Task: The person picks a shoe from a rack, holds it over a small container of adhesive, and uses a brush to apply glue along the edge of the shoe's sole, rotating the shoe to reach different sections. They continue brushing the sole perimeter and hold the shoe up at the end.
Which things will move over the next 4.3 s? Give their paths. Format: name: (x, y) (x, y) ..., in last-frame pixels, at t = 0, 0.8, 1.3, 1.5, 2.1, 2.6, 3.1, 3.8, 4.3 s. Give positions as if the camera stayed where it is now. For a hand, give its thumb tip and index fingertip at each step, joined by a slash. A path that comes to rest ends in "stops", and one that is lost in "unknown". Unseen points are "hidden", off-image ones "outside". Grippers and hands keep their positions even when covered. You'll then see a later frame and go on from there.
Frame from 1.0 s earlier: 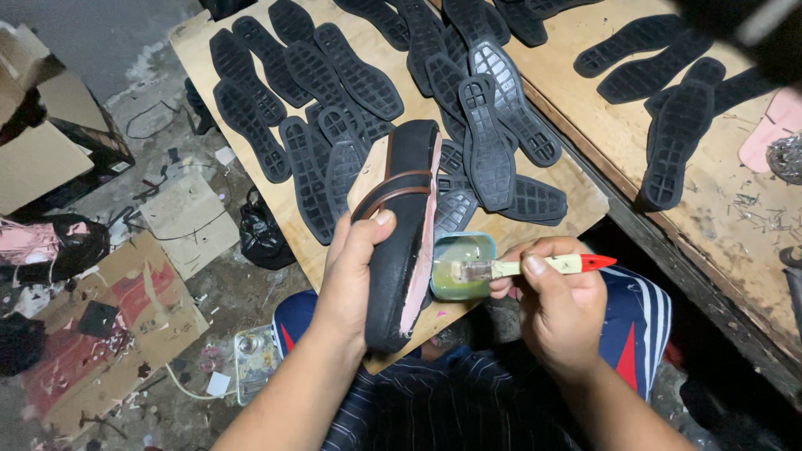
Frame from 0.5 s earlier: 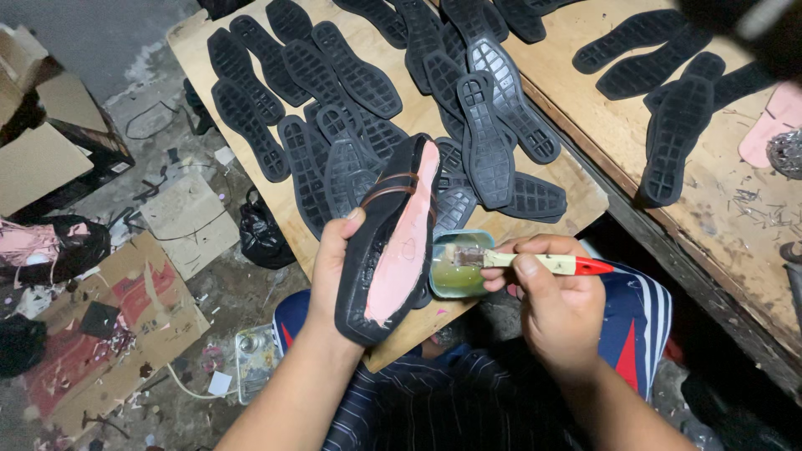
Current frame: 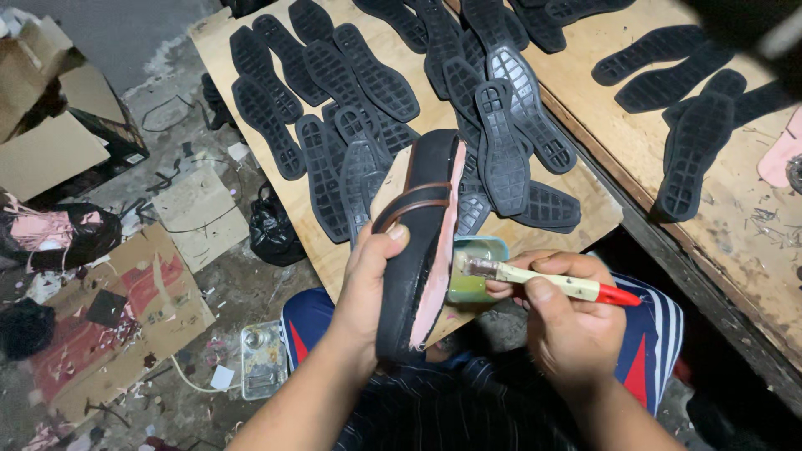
black sandal with brown-edged strap: (419, 244) (420, 239) (411, 241) (409, 241) (408, 238) (399, 233) (401, 230) (395, 232) (394, 232)
brush with cream and red handle: (548, 281) (535, 307) (528, 323) (529, 331) (523, 325) (525, 341) (517, 319) (515, 333) (506, 347)
left hand: (398, 234)/(424, 218) (415, 239)/(406, 206) (410, 232)/(396, 209) (406, 228)/(395, 202) (406, 225)/(394, 209) (398, 214)/(399, 198) (396, 207)/(396, 205) (390, 207)/(388, 206) (388, 208)/(396, 208)
right hand: (534, 288)/(545, 267) (505, 311)/(512, 295) (493, 327)/(504, 310) (495, 330)/(506, 313) (487, 327)/(501, 310) (491, 343)/(503, 325) (489, 323)/(499, 304) (486, 335)/(493, 321) (479, 352)/(483, 333)

